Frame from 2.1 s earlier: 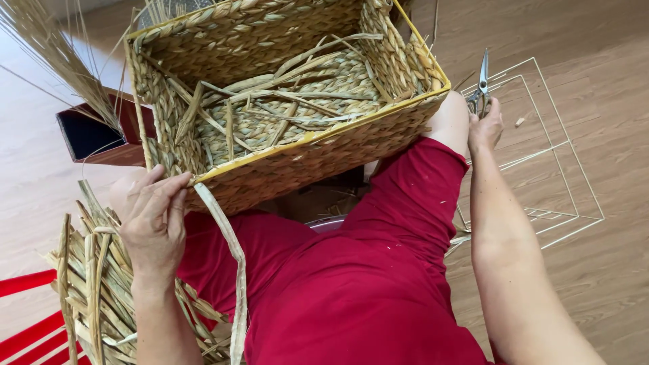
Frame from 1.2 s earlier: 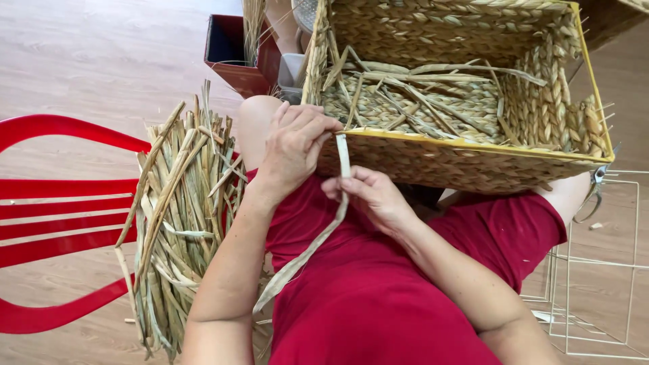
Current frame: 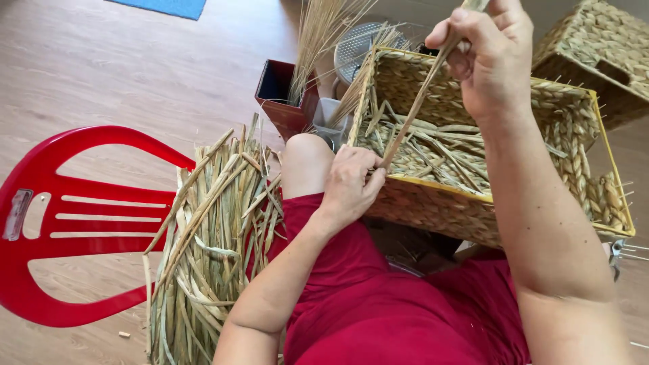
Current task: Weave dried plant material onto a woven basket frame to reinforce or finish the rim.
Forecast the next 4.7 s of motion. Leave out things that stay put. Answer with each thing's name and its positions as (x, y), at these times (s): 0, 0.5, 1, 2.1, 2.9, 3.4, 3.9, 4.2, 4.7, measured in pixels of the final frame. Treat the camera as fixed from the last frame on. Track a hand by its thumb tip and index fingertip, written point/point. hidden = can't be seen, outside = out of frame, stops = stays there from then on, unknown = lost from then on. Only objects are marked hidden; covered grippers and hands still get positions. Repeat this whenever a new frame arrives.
woven basket with yellow rim: (477, 152) (479, 145) (474, 138) (476, 140) stops
long flat dried plant strip: (431, 76) (426, 91) (444, 100) (403, 111) (386, 250) (480, 275) (407, 298) (447, 100) (448, 86)
left hand: (383, 170)/(379, 168) (378, 161)/(379, 157) (390, 172)/(384, 159) (377, 160)/(374, 159) (377, 156)/(377, 159) (379, 159)/(375, 152) (382, 170)/(394, 163) (385, 177)/(394, 159) (394, 173)/(388, 164)
right hand: (460, 11)/(459, 5) (530, 19)/(517, 35) (518, 25)/(497, 45) (417, 166)/(420, 144) (408, 217)/(385, 199) (445, 268)/(442, 253) (404, 293)/(395, 273) (526, 35)/(517, 62) (486, 47)/(472, 60)

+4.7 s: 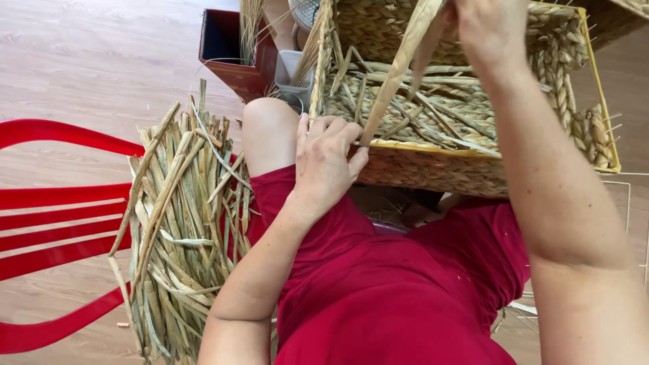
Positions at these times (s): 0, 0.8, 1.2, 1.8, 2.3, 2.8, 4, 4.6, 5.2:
long flat dried plant strip: (416, 35) (388, 48) (397, 39) (366, 86) (362, 92) (370, 230) (419, 80) (416, 55) (420, 53)
left hand: (365, 148)/(358, 139) (359, 149)/(351, 130) (363, 149)/(355, 137) (362, 138)/(353, 135) (354, 136)/(351, 137) (360, 139)/(354, 136) (368, 146)/(366, 142) (376, 152)/(371, 132) (376, 155)/(368, 144)
right hand: outside (395, 25)/(383, 46) (413, 14)/(398, 33) (388, 102)/(389, 95) (369, 163)/(362, 154) (402, 284)/(390, 282) (422, 55)/(427, 55) (479, 18)/(481, 25) (430, 23)/(411, 53)

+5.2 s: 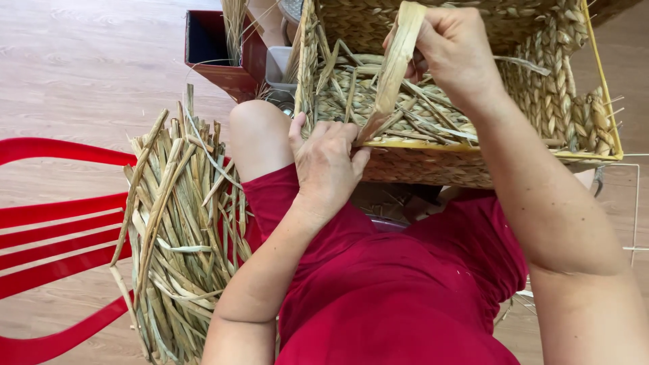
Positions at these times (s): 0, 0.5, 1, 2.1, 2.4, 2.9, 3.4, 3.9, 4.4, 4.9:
long flat dried plant strip: (404, 41) (382, 66) (362, 94) (477, 204) (434, 254) (408, 58) (394, 42) (398, 39) (386, 54) (372, 102)
left hand: (366, 149)/(357, 138) (360, 146)/(353, 129) (349, 128)/(344, 135) (347, 136)/(342, 127) (354, 143)/(358, 139) (358, 153)/(363, 138) (370, 149)/(360, 137) (369, 149)/(355, 132) (362, 149)/(357, 130) (365, 134)/(354, 134)
right hand: (411, 8)/(394, 41) (382, 53)/(374, 80) (406, 135)/(394, 123) (436, 185)/(429, 176) (399, 232)/(391, 218) (394, 63)/(379, 66) unknown

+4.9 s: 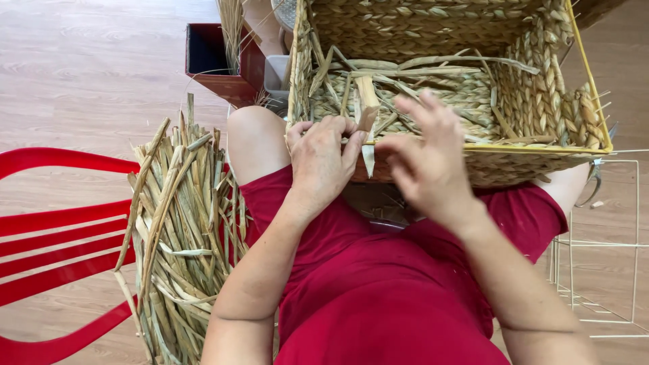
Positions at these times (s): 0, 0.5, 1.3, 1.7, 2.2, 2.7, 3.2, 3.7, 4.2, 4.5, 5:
long flat dried plant strip: (367, 101) (380, 220) (450, 263) (349, 128) (399, 56) (406, 57) (398, 66) (376, 98) (384, 154) (391, 229) (499, 205)
left hand: (361, 134)/(350, 134) (360, 134)/(349, 133) (356, 148)/(369, 140) (361, 148)/(358, 136) (370, 134)/(365, 131) (378, 150)/(371, 136) (369, 149)/(365, 127) (359, 137)/(360, 139) (363, 134)/(359, 134) (369, 132)/(363, 137) (372, 139)/(370, 129)
right hand: (393, 148)/(389, 131) (403, 273)/(401, 272) (417, 233)/(412, 224) (363, 144)/(359, 132) (420, 15)/(415, 8) (414, 38)/(402, 51) (405, 51)/(395, 65) (411, 143)/(409, 122) (392, 223)/(397, 223) (436, 217)/(419, 199) (442, 186)/(439, 178)

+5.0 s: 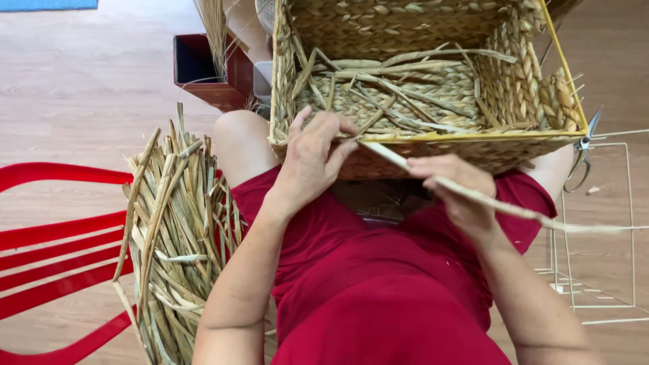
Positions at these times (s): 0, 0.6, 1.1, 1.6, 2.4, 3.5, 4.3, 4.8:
long flat dried plant strip: (477, 196) (405, 65) (384, 56) (372, 60) (368, 92) (397, 194) (403, 69) (390, 70)
left hand: (350, 138)/(347, 128) (351, 143)/(354, 125) (364, 143)/(352, 132) (362, 148)/(349, 129) (358, 132)/(354, 134) (359, 135)/(349, 126) (367, 142)/(365, 137) (367, 142)/(359, 135)
right hand: (422, 180)/(418, 173) (375, 86)/(371, 80) (398, 23)/(391, 18) (377, 39)/(367, 53) (390, 137)/(396, 126) (387, 188)/(382, 180) (396, 77)/(398, 77) (430, 27)/(420, 25)

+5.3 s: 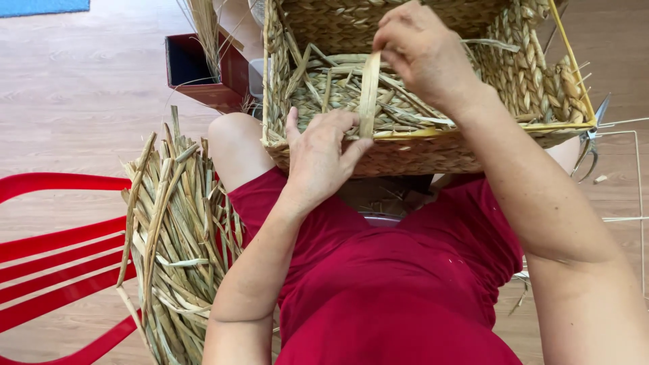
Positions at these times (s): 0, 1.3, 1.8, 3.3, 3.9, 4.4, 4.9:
long flat dried plant strip: (370, 81) (372, 100) (380, 187) (376, 69) (382, 80) (381, 78) (379, 87)
left hand: (369, 138)/(360, 125) (360, 127)/(355, 130) (362, 126)/(354, 129) (377, 148)/(367, 129) (374, 143)/(362, 126) (373, 141)/(361, 122) (369, 144)/(361, 121)
right hand: (386, 60)/(383, 52) (407, 115)/(407, 93) (400, 223)/(400, 215) (398, 40)/(393, 2) (382, 60)/(374, 58) (385, 56)/(372, 60) (387, 67)/(377, 82)

